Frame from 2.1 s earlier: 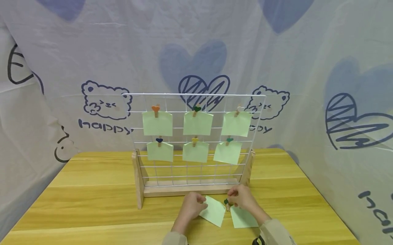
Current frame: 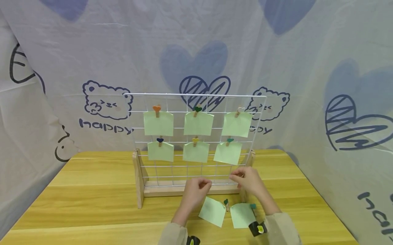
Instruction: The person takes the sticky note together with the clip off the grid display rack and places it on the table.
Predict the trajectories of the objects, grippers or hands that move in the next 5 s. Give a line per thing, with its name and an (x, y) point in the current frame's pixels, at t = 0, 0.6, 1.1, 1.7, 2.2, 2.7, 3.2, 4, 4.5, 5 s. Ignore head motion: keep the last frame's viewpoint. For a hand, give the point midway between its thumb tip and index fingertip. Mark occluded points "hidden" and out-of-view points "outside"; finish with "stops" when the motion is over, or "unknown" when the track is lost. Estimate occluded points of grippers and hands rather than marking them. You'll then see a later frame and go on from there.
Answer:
left hand: (210, 180) (211, 174) (213, 168) (215, 163) (215, 162) (215, 160) (217, 157) (218, 154) stops
right hand: (227, 173) (229, 166) (230, 160) (229, 154) (231, 150) (230, 147) (229, 143) (228, 137) stops

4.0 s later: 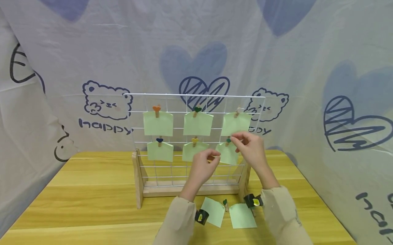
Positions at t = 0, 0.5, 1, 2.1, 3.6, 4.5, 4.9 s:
light green sticky note: (228, 154) (228, 154) (227, 154) (229, 155) (225, 156) (217, 162) (210, 165)
teal heart clip: (228, 142) (228, 142) (228, 141) (229, 140) (234, 139) (232, 148) (229, 154)
left hand: (218, 154) (217, 152) (217, 153) (215, 154) (213, 156) (206, 161) (199, 164)
right hand: (227, 137) (227, 137) (226, 138) (225, 138) (233, 139) (230, 146) (227, 152)

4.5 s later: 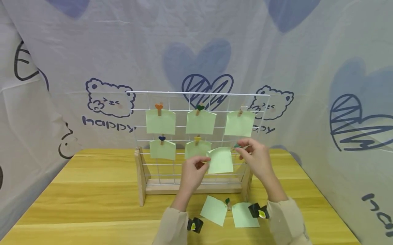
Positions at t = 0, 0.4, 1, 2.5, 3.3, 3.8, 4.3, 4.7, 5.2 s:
light green sticky note: (220, 161) (213, 164) (203, 170) (189, 188) (187, 196) (185, 202) (184, 206) stops
teal heart clip: (235, 147) (232, 153) (226, 161) (212, 180) (205, 194) (201, 200) (198, 203) stops
left hand: (208, 160) (201, 163) (191, 169) (179, 184) (178, 192) (176, 198) (174, 201) stops
right hand: (233, 145) (229, 151) (223, 159) (210, 175) (204, 186) (200, 192) (197, 196) stops

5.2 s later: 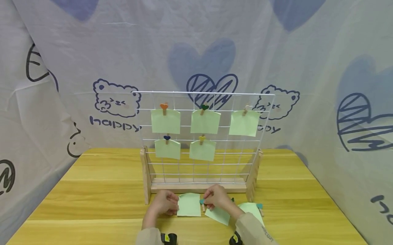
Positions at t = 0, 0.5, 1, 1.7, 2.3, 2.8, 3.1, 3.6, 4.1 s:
left hand: (179, 199) (178, 194) (183, 185) (189, 174) (193, 162) (195, 155) (196, 152) (195, 147) (192, 145)
right hand: (202, 196) (204, 191) (204, 183) (203, 169) (200, 160) (198, 151) (198, 146) (199, 140) (200, 137)

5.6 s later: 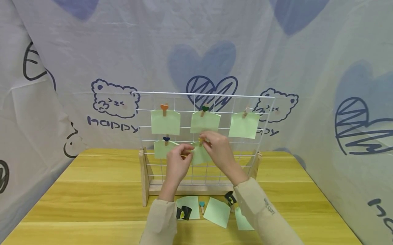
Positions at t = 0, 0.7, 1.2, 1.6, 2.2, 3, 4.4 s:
light green sticky note: (201, 154) (201, 154) (200, 154) (200, 154) (202, 155) (199, 158) (184, 179)
yellow heart clip: (201, 142) (201, 142) (201, 142) (201, 142) (201, 140) (202, 141) (197, 160)
left hand: (192, 150) (192, 150) (191, 149) (191, 149) (190, 150) (187, 152) (173, 168)
right hand: (200, 138) (199, 139) (198, 138) (198, 137) (200, 136) (202, 138) (195, 158)

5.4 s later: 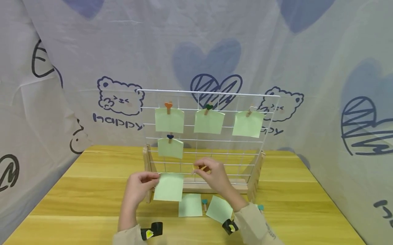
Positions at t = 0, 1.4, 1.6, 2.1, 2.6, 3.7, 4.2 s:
light green sticky note: (169, 187) (154, 207) (153, 209) (154, 211) (156, 211) (159, 210) (159, 210)
yellow heart clip: (195, 170) (181, 192) (178, 195) (173, 201) (173, 205) stops
left hand: (160, 176) (147, 194) (146, 197) (147, 200) (147, 203) (148, 199) (146, 189)
right hand: (192, 166) (179, 185) (177, 188) (174, 194) (174, 199) (175, 197) (175, 188)

